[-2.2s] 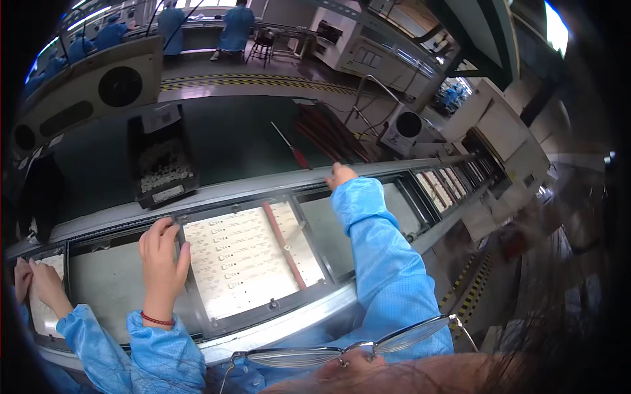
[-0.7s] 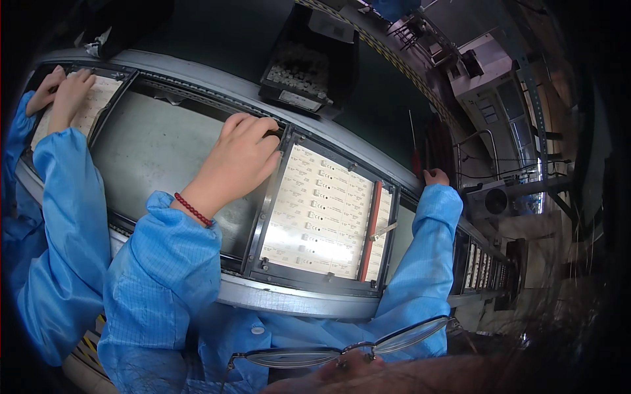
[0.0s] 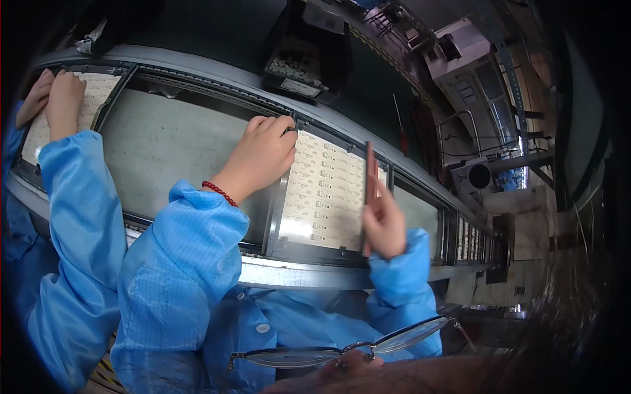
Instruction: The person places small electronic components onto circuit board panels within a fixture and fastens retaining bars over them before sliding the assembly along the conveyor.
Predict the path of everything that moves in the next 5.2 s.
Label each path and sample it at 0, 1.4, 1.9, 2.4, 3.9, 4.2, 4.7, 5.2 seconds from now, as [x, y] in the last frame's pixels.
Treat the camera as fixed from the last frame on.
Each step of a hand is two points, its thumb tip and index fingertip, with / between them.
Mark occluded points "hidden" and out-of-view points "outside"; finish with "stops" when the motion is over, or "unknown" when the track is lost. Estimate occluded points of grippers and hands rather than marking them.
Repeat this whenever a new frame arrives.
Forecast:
black fixture with circuit board panel: [330, 195] [309, 198] [320, 198] [353, 212] [449, 237] [455, 245] [446, 224] [462, 244]
red-brown retaining bar: [370, 197] [328, 192] [328, 192] [330, 193] [430, 219] [441, 232] [438, 215] hidden
left hand: [291, 150]/[294, 138] [296, 146]/[296, 138] [292, 145]/[287, 139] [293, 139]/[290, 138] [379, 220]/[373, 210] [419, 316]/[461, 310] [358, 295]/[420, 281] [167, 201]/[163, 186]
right hand: [365, 208]/[374, 177] [327, 200]/[338, 171] [325, 199]/[337, 172] [315, 195]/[340, 166] [380, 235]/[414, 217] [402, 243]/[428, 230] [419, 231]/[427, 226] [426, 248]/[439, 243]

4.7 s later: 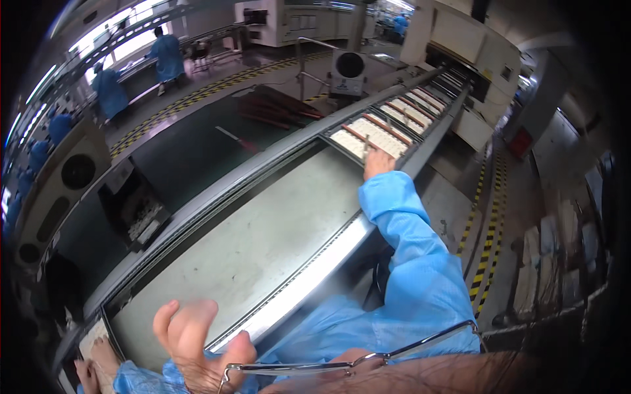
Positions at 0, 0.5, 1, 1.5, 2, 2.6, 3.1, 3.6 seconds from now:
black fixture with circuit board panel: [370, 141] [405, 131] stops
red-brown retaining bar: [363, 140] hidden hidden hidden hidden [407, 132] stops
black fixture with circuit board panel: [97, 350] [97, 350] [97, 350] [110, 347] [193, 289] [227, 266] stops
left hand: [220, 331]/[205, 306] [174, 344]/[165, 339] [146, 348]/[134, 349] [146, 351]/[141, 363] [280, 279]/[257, 280] [202, 285]/[195, 276] [211, 275]/[213, 270] [195, 282]/[194, 271]
right hand: [371, 166]/[373, 154] [403, 162]/[407, 145] [417, 154]/[419, 140] [413, 146]/[416, 131] [350, 170]/[347, 152] [231, 255]/[225, 255] [258, 242]/[255, 238] [258, 252]/[253, 249]

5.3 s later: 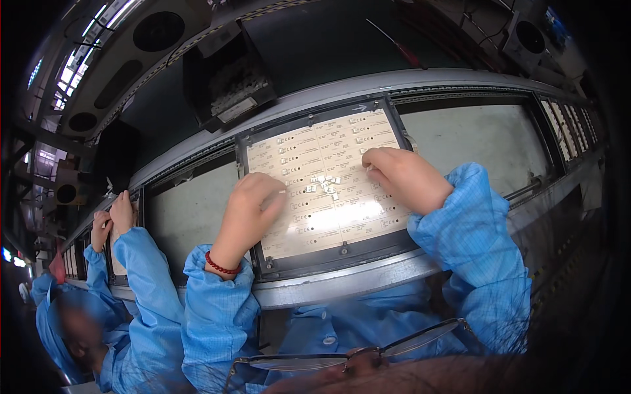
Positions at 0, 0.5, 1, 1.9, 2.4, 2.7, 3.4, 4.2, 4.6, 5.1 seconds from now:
left hand: [279, 197]/[283, 188] [278, 195]/[283, 187] [279, 196]/[284, 187] [283, 193]/[285, 183] [292, 198]/[292, 187] [292, 198]/[292, 190] [293, 200]/[293, 196] [297, 200]/[298, 194] stops
right hand: [375, 173]/[369, 165] [379, 175]/[374, 169] [377, 174]/[373, 170] [380, 174]/[375, 168] [375, 164]/[378, 158] [371, 162]/[379, 158] [370, 161]/[380, 156] [394, 154]/[393, 148] [386, 162]/[383, 155] [386, 162]/[382, 158]

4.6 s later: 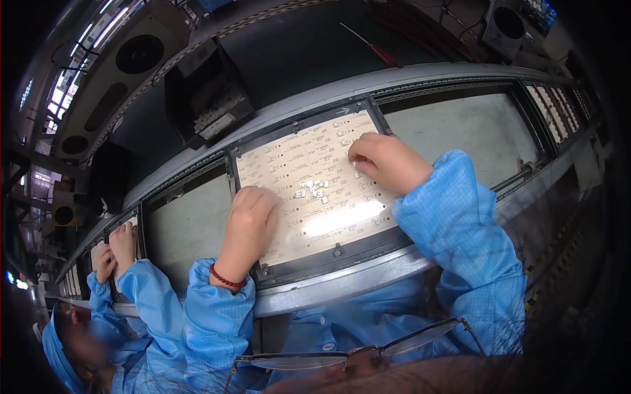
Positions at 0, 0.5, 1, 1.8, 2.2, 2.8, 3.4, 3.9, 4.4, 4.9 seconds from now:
left hand: [275, 207]/[275, 203] [278, 206]/[279, 202] [279, 207]/[280, 204] [296, 206]/[297, 191] [304, 200]/[306, 186] [286, 211]/[287, 203] [289, 215]/[293, 208] [294, 209]/[294, 202] [301, 207]/[300, 201] [316, 193]/[319, 182]
right hand: [359, 163]/[356, 157] [359, 163]/[356, 160] [351, 179]/[345, 168] [347, 202]/[337, 196] [371, 191]/[365, 185] [378, 184]/[374, 177] [379, 181]/[377, 178] [372, 182]/[367, 170] [344, 184]/[338, 174] [365, 176]/[362, 165]

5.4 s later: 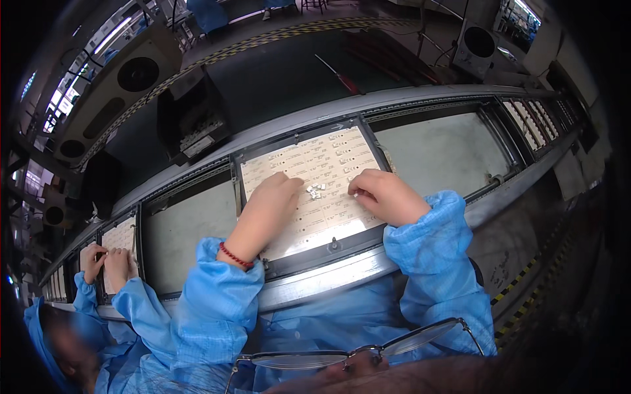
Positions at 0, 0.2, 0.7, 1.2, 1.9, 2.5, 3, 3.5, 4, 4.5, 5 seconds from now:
left hand: [297, 197]/[299, 190] [295, 224]/[295, 216] [293, 216]/[289, 209] [282, 209]/[283, 199] [291, 222]/[291, 216] [291, 224]/[293, 219] [294, 226]/[298, 218] [294, 227]/[294, 220] [296, 227]/[298, 221] [299, 225]/[302, 213] [312, 196]/[316, 185]
right hand: [359, 197]/[353, 189] [367, 197]/[364, 190] [369, 199]/[367, 194] [335, 199]/[327, 188] [366, 184]/[359, 178] [380, 201]/[375, 193] [377, 209]/[373, 202] [375, 208]/[371, 196] [376, 203]/[373, 192] [339, 196]/[334, 188] [347, 199]/[342, 192]

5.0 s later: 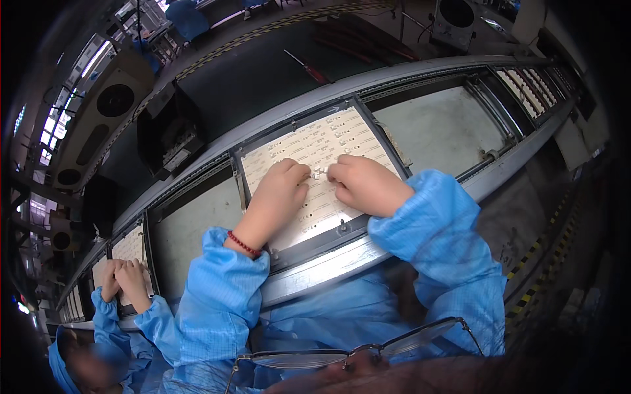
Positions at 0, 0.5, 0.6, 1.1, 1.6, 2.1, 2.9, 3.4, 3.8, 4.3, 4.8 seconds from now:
small white connector: [328, 178] [375, 188] [375, 191] [371, 199] [375, 200] [373, 200] [370, 199] [370, 199] hidden hidden hidden
small white connector: hidden hidden hidden hidden hidden [338, 166] [305, 226] [303, 230] [302, 229] [302, 229] hidden
left hand: [305, 185]/[307, 173] [305, 181]/[308, 173] [299, 189]/[302, 181] [290, 222]/[294, 212] [295, 222]/[299, 214] [294, 223]/[297, 215] [289, 220]/[290, 211] [289, 221]/[289, 211] [300, 222]/[297, 215] [298, 225]/[298, 219] [298, 227]/[301, 221]
right hand: [341, 185]/[335, 178] [383, 193]/[379, 188] [384, 193]/[379, 189] [379, 199]/[374, 193] [381, 199]/[376, 195] [349, 173]/[344, 162] [317, 223]/[310, 219] [314, 228]/[309, 224] [324, 217]/[316, 202] [330, 209]/[324, 200] [389, 171]/[390, 154]

